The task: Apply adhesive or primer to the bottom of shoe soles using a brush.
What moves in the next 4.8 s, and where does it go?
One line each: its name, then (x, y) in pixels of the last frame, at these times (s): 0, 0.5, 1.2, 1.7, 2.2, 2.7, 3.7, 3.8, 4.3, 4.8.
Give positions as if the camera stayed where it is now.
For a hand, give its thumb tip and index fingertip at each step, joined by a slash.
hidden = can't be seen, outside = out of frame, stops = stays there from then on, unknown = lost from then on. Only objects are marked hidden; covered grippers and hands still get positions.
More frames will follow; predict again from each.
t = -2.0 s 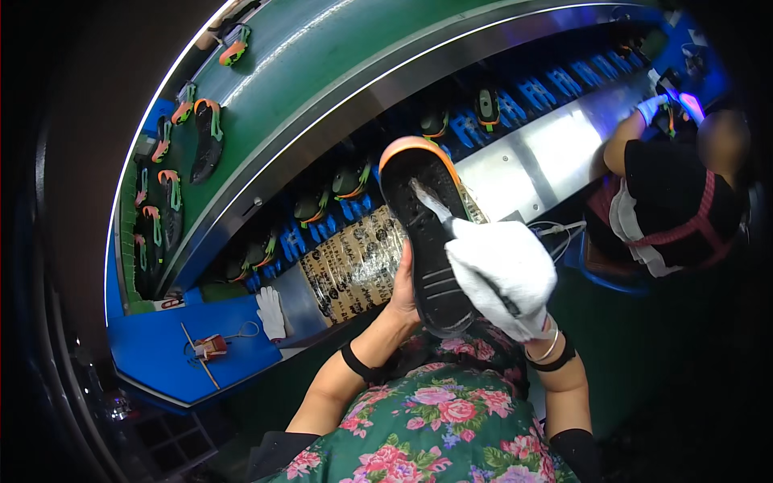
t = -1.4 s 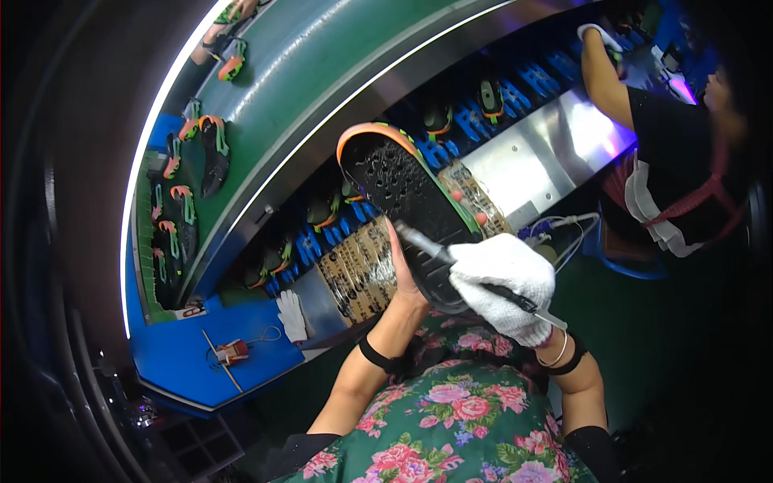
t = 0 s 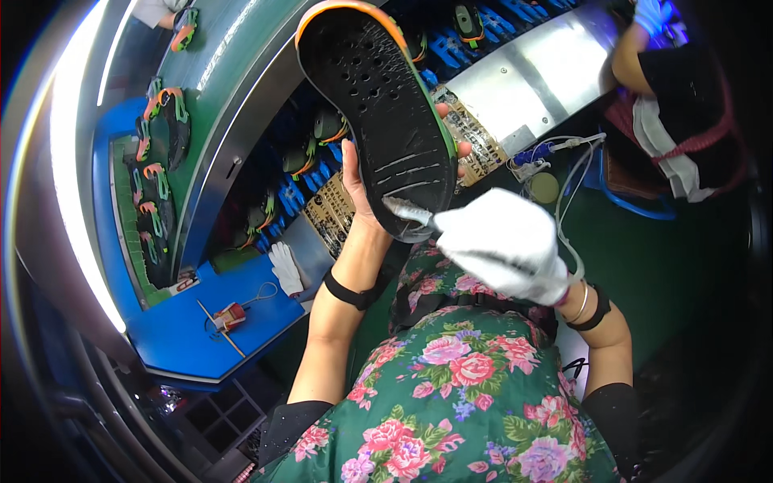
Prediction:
glue brush with feed tube: (432, 220) (420, 256) (432, 249) (469, 99) (486, 162) (466, 143) (517, 135) (510, 132) (519, 132) (496, 123)
black sole with orange-green trim: (384, 121) (424, 106) (458, 102) (441, 145) (371, 117) (216, 57) stops
black sole with orange-green trim: hidden hidden hidden hidden hidden hidden outside outside (320, 43) (434, 123)
left hand: (321, 142)/(419, 99) (337, 115)/(437, 101) (390, 109)/(443, 102) (397, 139)/(463, 140) (293, 137)/(381, 93) (212, 102)/(251, 51) outside outside (337, 83)/(295, 72) (447, 168)/(459, 117)
right hand: (457, 256)/(450, 244) (454, 275)/(436, 264) (462, 264)/(459, 256) (496, 129)/(483, 108) (521, 177)/(517, 159) (490, 148)/(482, 131) (532, 143)/(531, 132) (529, 144)/(526, 130) (543, 141)/(537, 126) (533, 133)/(519, 107)

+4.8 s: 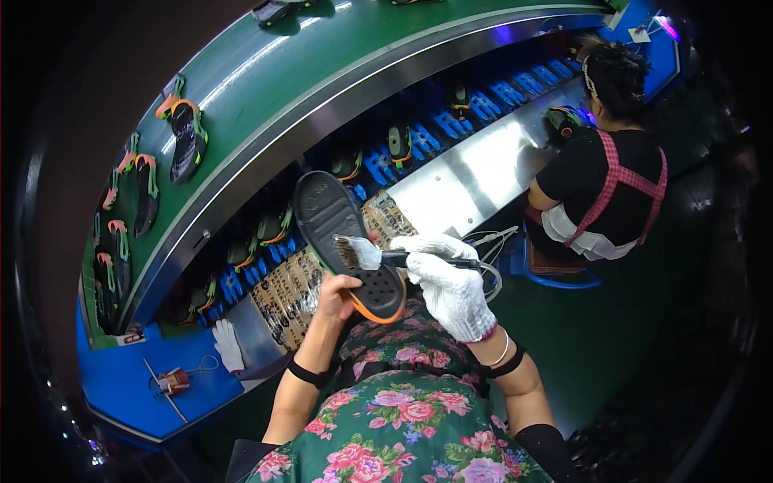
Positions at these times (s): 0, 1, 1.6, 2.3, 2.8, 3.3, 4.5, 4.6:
glue brush with feed tube: (389, 257) (328, 259) (354, 222) (366, 235) (359, 279) (374, 279) (391, 278) (390, 280)
black sole with orange-green trim: (348, 246) (359, 257) (362, 260) (348, 257) (342, 239) (338, 237) (336, 212) (337, 211)
left hand: (355, 284)/(368, 240) (306, 277)/(368, 250) (314, 266)/(368, 242) (300, 269)/(354, 239) (296, 247)/(381, 236) (291, 243)/(374, 241) (275, 222)/(368, 211) (276, 220)/(369, 210)
right hand: (416, 263)/(407, 244) (370, 300)/(354, 273) (374, 272)/(358, 248) (391, 275)/(378, 259) (384, 305)/(369, 290) (396, 311)/(382, 299) (410, 301)/(407, 289) (409, 303)/(406, 291)

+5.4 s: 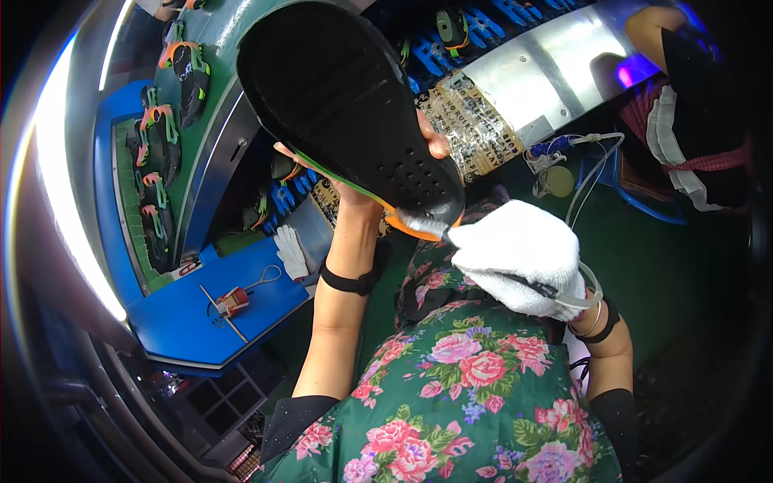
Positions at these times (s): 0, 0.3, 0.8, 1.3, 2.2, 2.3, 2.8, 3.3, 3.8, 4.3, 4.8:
glue brush with feed tube: (448, 233) (429, 239) (462, 217) (465, 216) (454, 246) (453, 222) (473, 176) (477, 148) (471, 106) (461, 105) (461, 122)
black sole with orange-green trim: (356, 124) (369, 121) (384, 116) (385, 117) (474, 142) (476, 143) (444, 140) (451, 132) (444, 126) (450, 131) (445, 104)
left hand: (310, 138)/(408, 126) (293, 141)/(418, 115) (293, 133)/(421, 93) (333, 123)/(436, 121) (406, 83)/(487, 122) (418, 81)/(493, 127) (401, 109)/(457, 121) (416, 136)/(454, 130) (393, 125)/(476, 100) (399, 140)/(480, 119) (404, 107)/(487, 88)
right hand: (474, 264)/(460, 252) (457, 283)/(437, 274) (482, 249)/(479, 239) (488, 244)/(484, 236) (485, 273)/(473, 264) (484, 252)/(466, 248) (499, 186)/(494, 170) (499, 167)/(493, 153) (497, 157)/(491, 138) (493, 176)/(477, 134) (485, 181)/(471, 159)

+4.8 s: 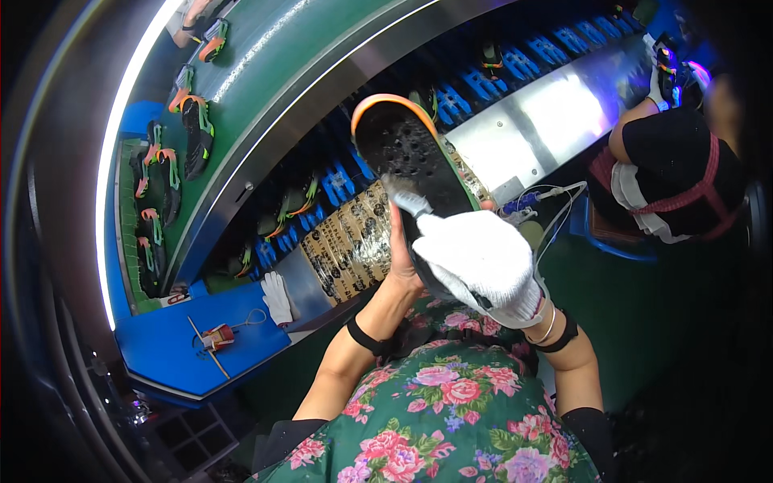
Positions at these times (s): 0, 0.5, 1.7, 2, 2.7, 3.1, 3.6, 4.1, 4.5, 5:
glue brush with feed tube: (425, 215) (431, 219) (434, 275) (438, 273) (450, 292) (461, 317) (511, 187) (505, 247) (488, 248) (534, 244)
black sole with orange-green trim: (420, 193) (398, 179) (392, 161) (410, 153) (485, 191) (499, 210) (470, 208) (412, 181) (278, 64) (278, 64)
left hand: (384, 197)/(459, 176) (368, 182)/(426, 150) (348, 171)/(432, 136) (353, 167)/(436, 129) (420, 188)/(463, 189) (430, 209)/(472, 211) (435, 200)/(487, 208) (358, 192)/(425, 166) (251, 108)/(295, 61) outside
right hand: (445, 264)/(430, 247) (448, 258)/(446, 244) (460, 298)/(454, 285) (462, 290)/(460, 281) (473, 318)/(455, 313) (479, 332)/(480, 325) (524, 208)/(521, 190) (528, 260)/(527, 244) (505, 258)/(501, 246) (546, 256)/(548, 245)

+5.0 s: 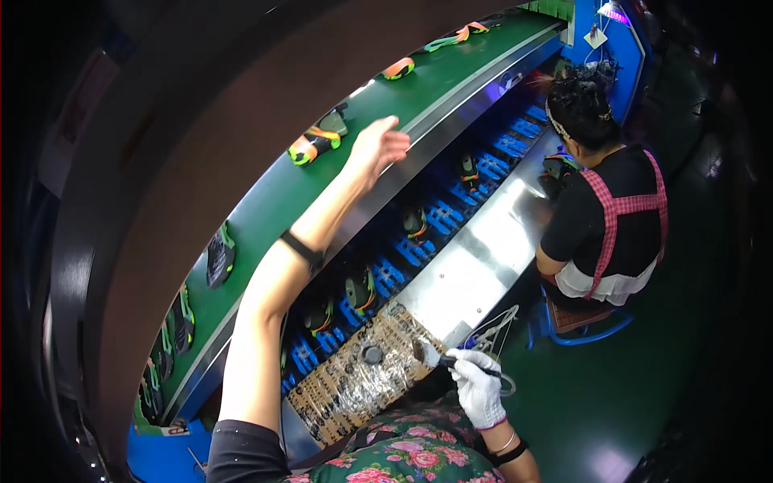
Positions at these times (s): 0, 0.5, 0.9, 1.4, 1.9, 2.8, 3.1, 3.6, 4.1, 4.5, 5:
glue brush with feed tube: (444, 360) (472, 358) (476, 341) (453, 361) (398, 377) (369, 366) (364, 372) (357, 392) (364, 388) (371, 393) (379, 397)
black sole with orange-green trim: (397, 69) (399, 72) (396, 91) (266, 277) (386, 376) (398, 390) (391, 398) (387, 385) (383, 381) (363, 368) (350, 357)
left hand: (394, 118)/(396, 120) (409, 82)/(389, 66) (393, 92)/(389, 91) (277, 315)/(257, 278) (378, 388)/(404, 376) (345, 391)/(401, 362) (338, 398)/(379, 371) (341, 389)/(394, 364) (343, 382)/(386, 356) (319, 369)/(392, 362) (305, 361)/(378, 351)
right hand: (461, 366)/(458, 356) (481, 365)/(479, 355) (489, 348)/(490, 337) (470, 366)/(465, 356) (422, 383)/(413, 363) (388, 404)/(364, 386) (385, 399)/(373, 395) (384, 425)/(361, 415) (392, 414)/(375, 404) (392, 427)/(372, 418) (406, 413)/(394, 406)

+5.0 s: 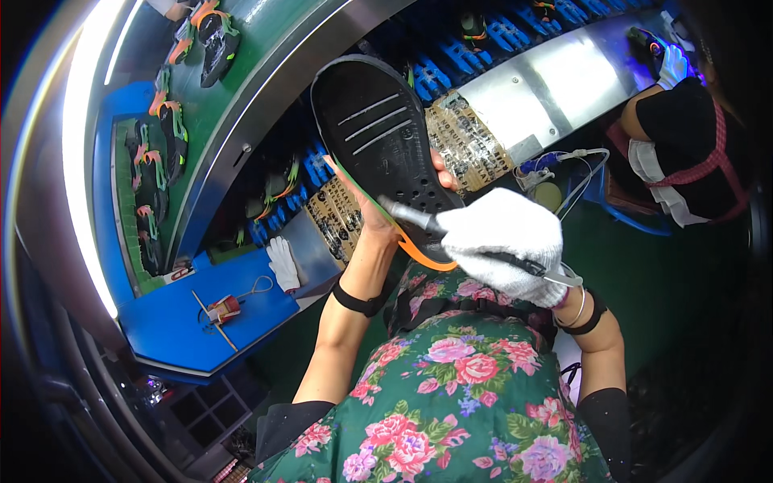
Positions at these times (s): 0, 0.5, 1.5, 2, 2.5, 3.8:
glue brush with feed tube: (432, 223) (434, 228) (456, 216) (442, 221) (476, 216) (462, 214)
black sole with orange-green trim: (386, 159) (384, 146) (385, 118) (396, 115) (404, 123) (480, 148)
left hand: (321, 164)/(429, 156) (316, 153)/(419, 140) (345, 116)/(429, 119) (326, 121)/(434, 112) (360, 113)/(443, 126) (435, 93)/(486, 127)
right hand: (463, 251)/(455, 241) (459, 258)/(450, 251) (476, 249)/(466, 233) (470, 252)/(466, 239) (495, 228)/(494, 215) (483, 246)/(476, 238)

